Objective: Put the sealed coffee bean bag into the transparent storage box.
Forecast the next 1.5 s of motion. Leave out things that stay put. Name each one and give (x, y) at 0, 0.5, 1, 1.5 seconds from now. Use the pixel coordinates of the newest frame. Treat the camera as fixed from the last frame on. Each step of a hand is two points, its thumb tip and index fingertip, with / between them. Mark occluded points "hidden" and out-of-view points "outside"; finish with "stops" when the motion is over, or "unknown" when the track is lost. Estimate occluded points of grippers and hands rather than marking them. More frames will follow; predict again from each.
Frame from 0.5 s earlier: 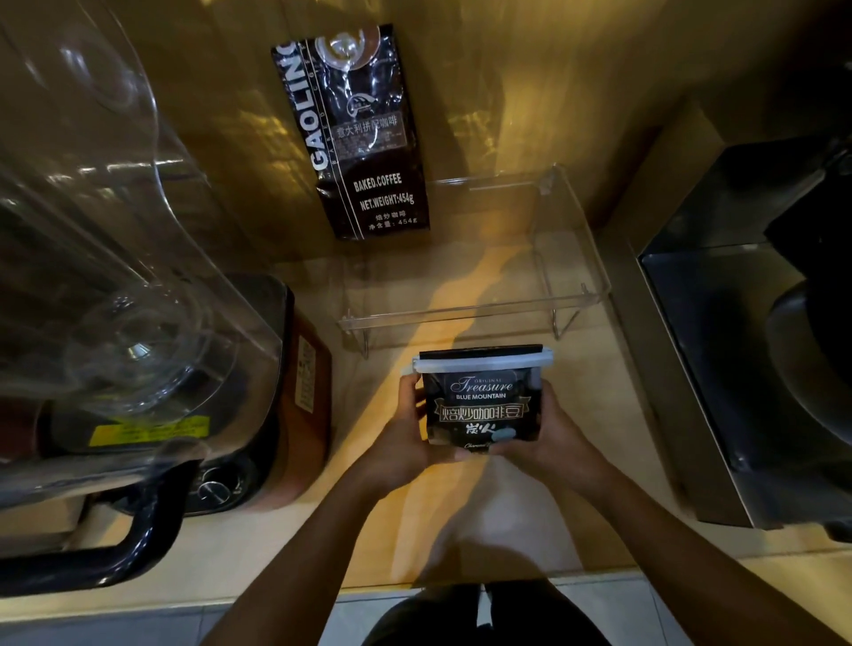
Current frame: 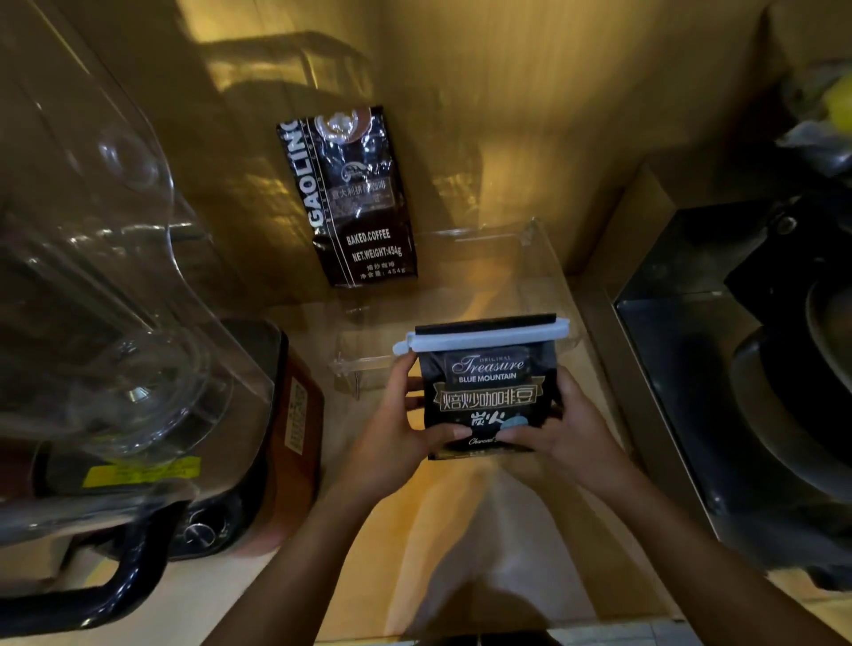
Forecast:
black Blue Mountain coffee bean bag with light blue sealing clip: (487, 389) (509, 224) (486, 209) (484, 202)
left hand: (468, 429)/(430, 348) (480, 264)/(446, 179) (471, 237)/(434, 176) (465, 226)/(432, 184)
right hand: (495, 437)/(518, 364) (513, 270)/(533, 211) (495, 248)/(503, 203) (491, 234)/(503, 204)

